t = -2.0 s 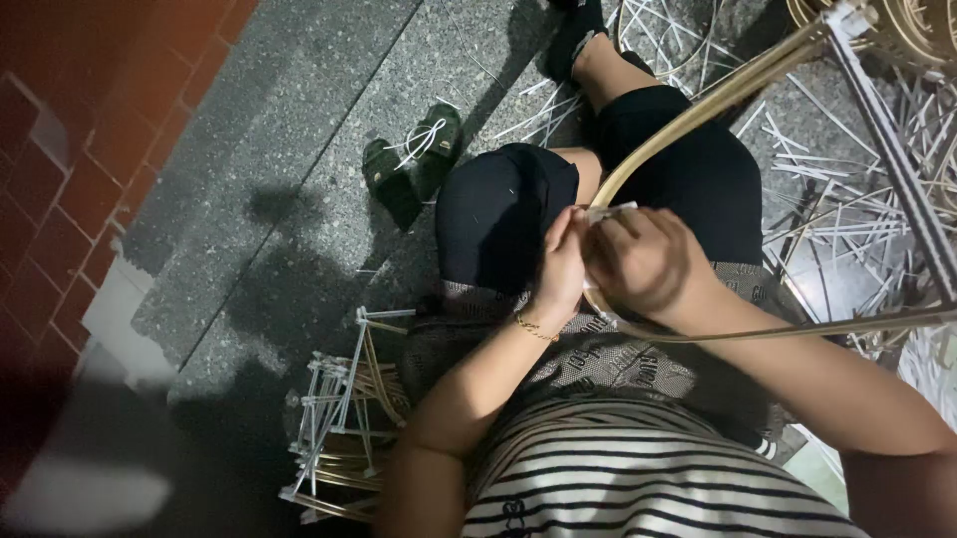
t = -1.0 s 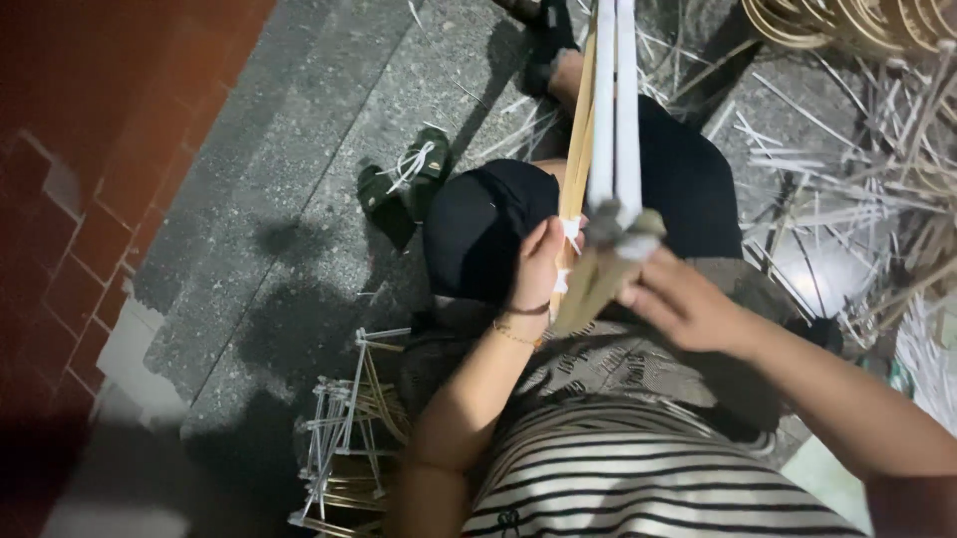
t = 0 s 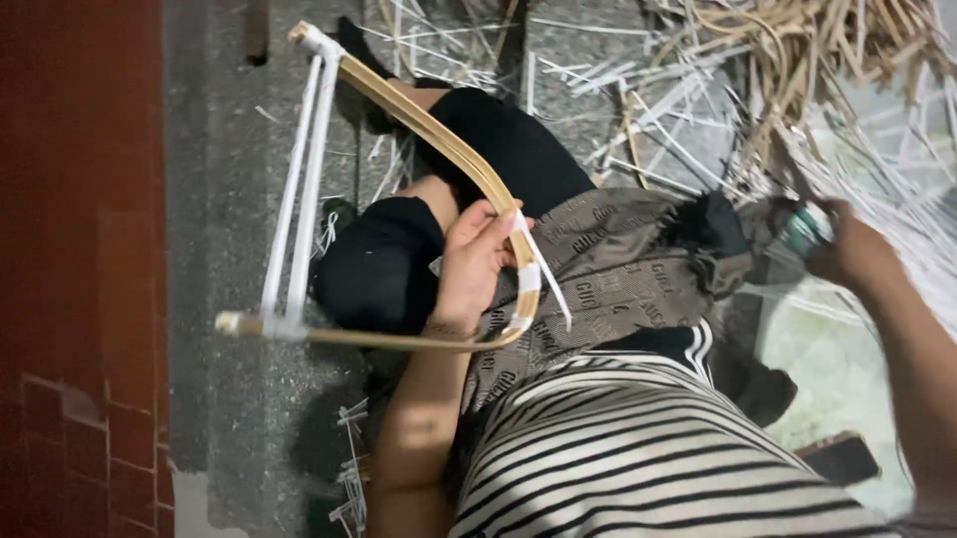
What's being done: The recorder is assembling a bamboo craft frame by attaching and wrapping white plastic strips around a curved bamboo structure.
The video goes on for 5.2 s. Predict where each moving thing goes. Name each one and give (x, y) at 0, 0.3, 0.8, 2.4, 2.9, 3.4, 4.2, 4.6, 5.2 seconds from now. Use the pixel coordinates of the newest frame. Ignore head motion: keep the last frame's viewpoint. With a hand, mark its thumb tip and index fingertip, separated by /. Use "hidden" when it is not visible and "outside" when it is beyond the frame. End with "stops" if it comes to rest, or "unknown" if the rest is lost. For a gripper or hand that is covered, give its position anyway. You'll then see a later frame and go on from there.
curved bamboo frame with white bindings: (434, 209) (406, 220) (444, 215) (525, 264) (373, 365) outside hidden hidden hidden
green-handled scissors: (800, 209) (731, 273) (632, 264) (823, 247) stops
left hand: (505, 213)/(516, 207) (495, 218)/(509, 216) (513, 223)/(525, 225) (426, 245)/(418, 234) (224, 422)/(200, 426) outside (372, 385)/(345, 364) (400, 350)/(373, 332) (657, 168)/(634, 150)
right hand: (806, 258)/(829, 207) (728, 310)/(751, 257) (631, 300)/(635, 235) (599, 207)/(589, 187) (488, 227)/(464, 198) (589, 144)/(578, 137) (681, 87)/(685, 80) (722, 182)/(755, 147) (827, 211)/(844, 167)

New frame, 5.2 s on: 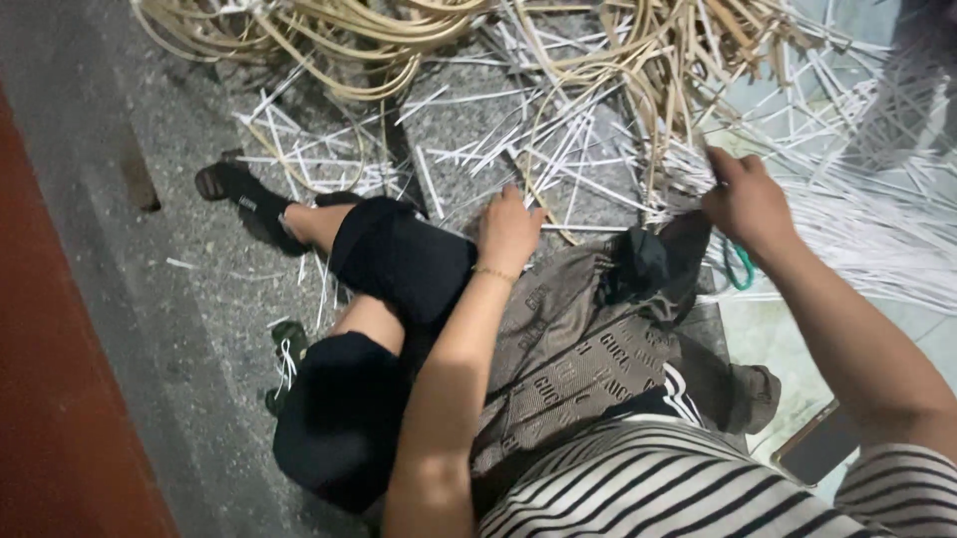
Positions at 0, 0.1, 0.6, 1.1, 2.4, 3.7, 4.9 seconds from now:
bamboo arch with white crossbar: (561, 157) (559, 136) (524, 134) (307, 312) (312, 329) (317, 331) (328, 333)
left hand: (546, 210)/(519, 200) (542, 205)/(518, 192) (404, 242)/(392, 212) (331, 369)/(335, 345) (362, 370)/(365, 346) stops
right hand: (706, 195)/(703, 153) (718, 198)/(729, 155) (684, 159)/(690, 157) unknown

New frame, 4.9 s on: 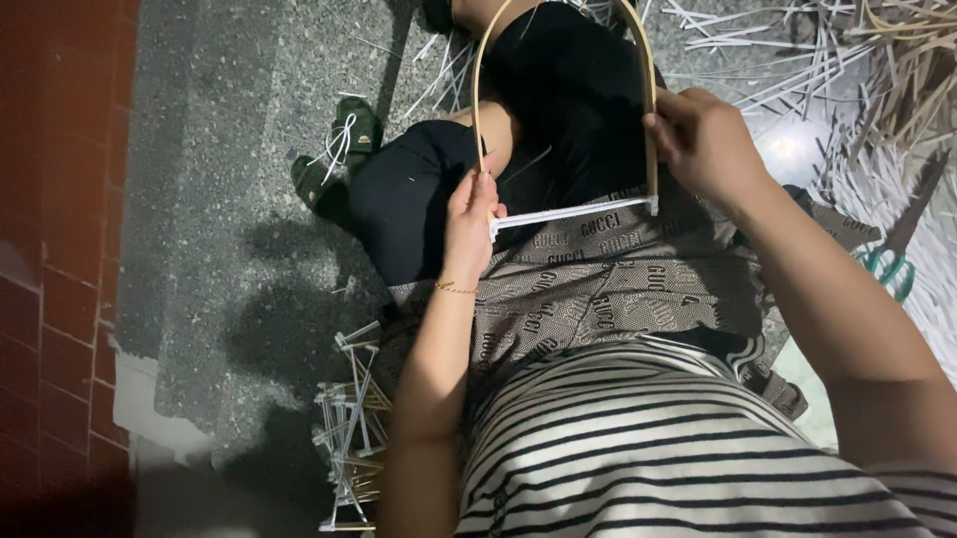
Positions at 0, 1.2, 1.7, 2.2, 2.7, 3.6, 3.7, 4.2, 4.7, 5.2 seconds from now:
bamboo arch with white crossbar: (565, 105) (567, 95) (549, 99) (495, 97) (512, 127) (484, 163) (484, 164) (469, 160) (482, 140) (482, 140)
bamboo arch with white crossbar: (568, 108) (571, 98) (552, 102) (499, 103) (514, 133) (487, 168) (486, 168) (471, 166) (484, 146) (484, 146)
left hand: (485, 175)/(496, 159) (489, 172)/(504, 159) (467, 176)/(466, 151) (427, 200)/(418, 180) (438, 202)/(431, 187) (415, 198)/(398, 170) (416, 197)/(402, 169) (445, 169)/(448, 143) (517, 170)/(511, 143) (760, 253)/(769, 252)
right hand: (648, 121)/(643, 101) (647, 124)/(641, 112) (631, 115)/(626, 102) (577, 138)/(570, 116) (577, 149)/(577, 127) (510, 136)/(502, 138) (506, 146)/(511, 157) (530, 145)/(518, 110) (874, 174)/(890, 175) (800, 250)/(804, 244)

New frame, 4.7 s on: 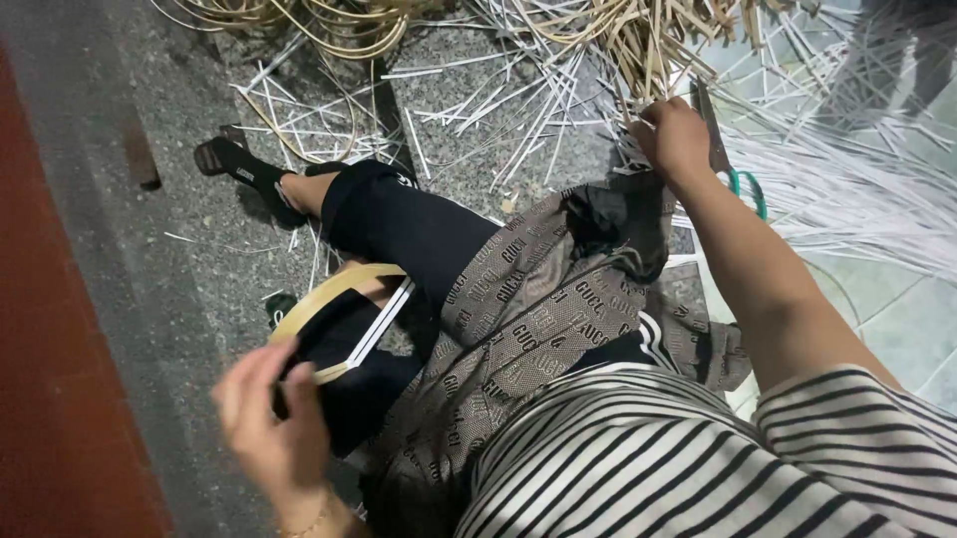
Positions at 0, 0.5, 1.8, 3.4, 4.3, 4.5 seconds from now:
green-handled scissors: (728, 172) (728, 172) (557, 275) (639, 197) stops
bamboo arch with white crossbar: (341, 314) (341, 314) (341, 314) (320, 334) (260, 378) (233, 414)
bamboo arch with white crossbar: (344, 318) (344, 318) (344, 318) (323, 338) (263, 382) (237, 417)
long white plastic strip: hidden (637, 198) (457, 291) hidden hidden hidden
left hand: (306, 362)/(292, 345) (564, 261)/(573, 254) (448, 290)/(457, 288) (288, 374)/(268, 352) (336, 369)/(311, 352) (396, 335)/(376, 311)
right hand: (633, 125)/(645, 118) (578, 248)/(577, 241) (565, 319)/(553, 261) (543, 61)/(551, 69) (421, 216)/(421, 202) (434, 186)/(428, 172)

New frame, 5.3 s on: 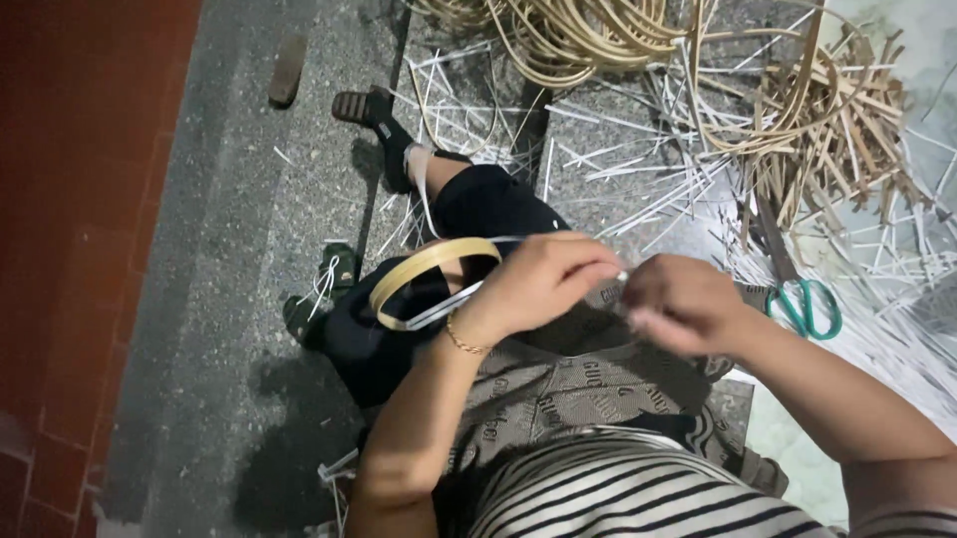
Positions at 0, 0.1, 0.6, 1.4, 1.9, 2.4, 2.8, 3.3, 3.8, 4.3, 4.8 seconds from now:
bamboo arch with white crossbar: (434, 275) (434, 275) (434, 275) (462, 289) (449, 297) (448, 296) (447, 297) (450, 304) (466, 311) (462, 302) (475, 310)
bamboo arch with white crossbar: (437, 279) (437, 279) (437, 279) (464, 293) (451, 300) (450, 300) (449, 301) (452, 308) (467, 315) (464, 306) (477, 314)
long white plastic strip: (516, 239) (603, 267) (576, 229) (548, 227) (550, 263) (556, 271) (558, 270) (504, 232) (442, 277) (445, 264) (455, 281)
left hand: (607, 267)/(621, 252) (593, 264)/(595, 257) (479, 207)/(475, 201) (447, 290)/(451, 300) (454, 312)/(447, 291) (453, 310)/(440, 284) (453, 309)/(439, 285) (453, 311)/(446, 291) (467, 329)/(452, 305) (466, 315)/(466, 298) (482, 332)/(461, 312)
right hand: (633, 316)/(635, 307) (631, 284)/(625, 258) (706, 312)/(691, 316) (513, 308)/(506, 300) (486, 328)/(481, 328) (489, 327)/(480, 326) (482, 323)/(477, 323) (452, 290)/(458, 285) (478, 301)/(477, 304) (483, 329)/(468, 338) (445, 259)/(461, 269)

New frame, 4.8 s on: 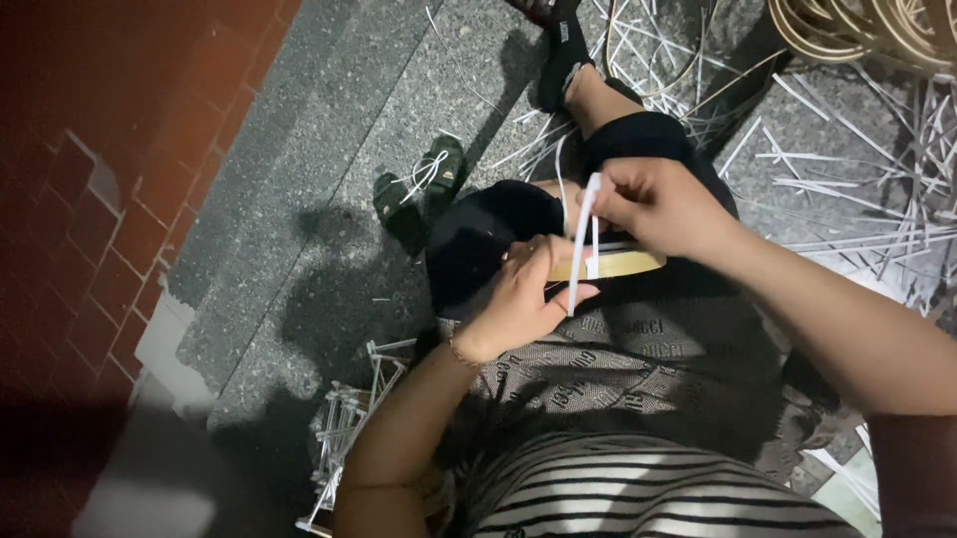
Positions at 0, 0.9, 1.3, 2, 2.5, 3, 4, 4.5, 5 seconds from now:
bamboo arch with white crossbar: (601, 265) (596, 259) (602, 260) (593, 258) (598, 265) (598, 260) (594, 254) (585, 260) (577, 263)
bamboo arch with white crossbar: (601, 269) (596, 264) (602, 265) (593, 262) (598, 269) (598, 265) (594, 259) (585, 265) (577, 268)
long white plastic strip: (586, 224) (588, 228) (618, 151) (604, 275) (633, 162) (602, 273) (590, 310) (577, 237) (607, 337)
left hand: (593, 289)/(581, 258) (581, 274)/(584, 250) (586, 282)/(588, 250) (584, 277)/(586, 253) (583, 280)/(590, 255) (588, 274)/(588, 252) (588, 269)/(593, 244) (591, 271)/(600, 247) (597, 281)/(598, 255)
right hand: (589, 197)/(596, 213) (607, 320)/(591, 315) (612, 159)/(632, 154) (611, 286)/(612, 280) (711, 78)/(716, 113) (617, 319)/(610, 310) (617, 317)/(601, 311) (619, 267)/(591, 282) (599, 308)/(593, 296)

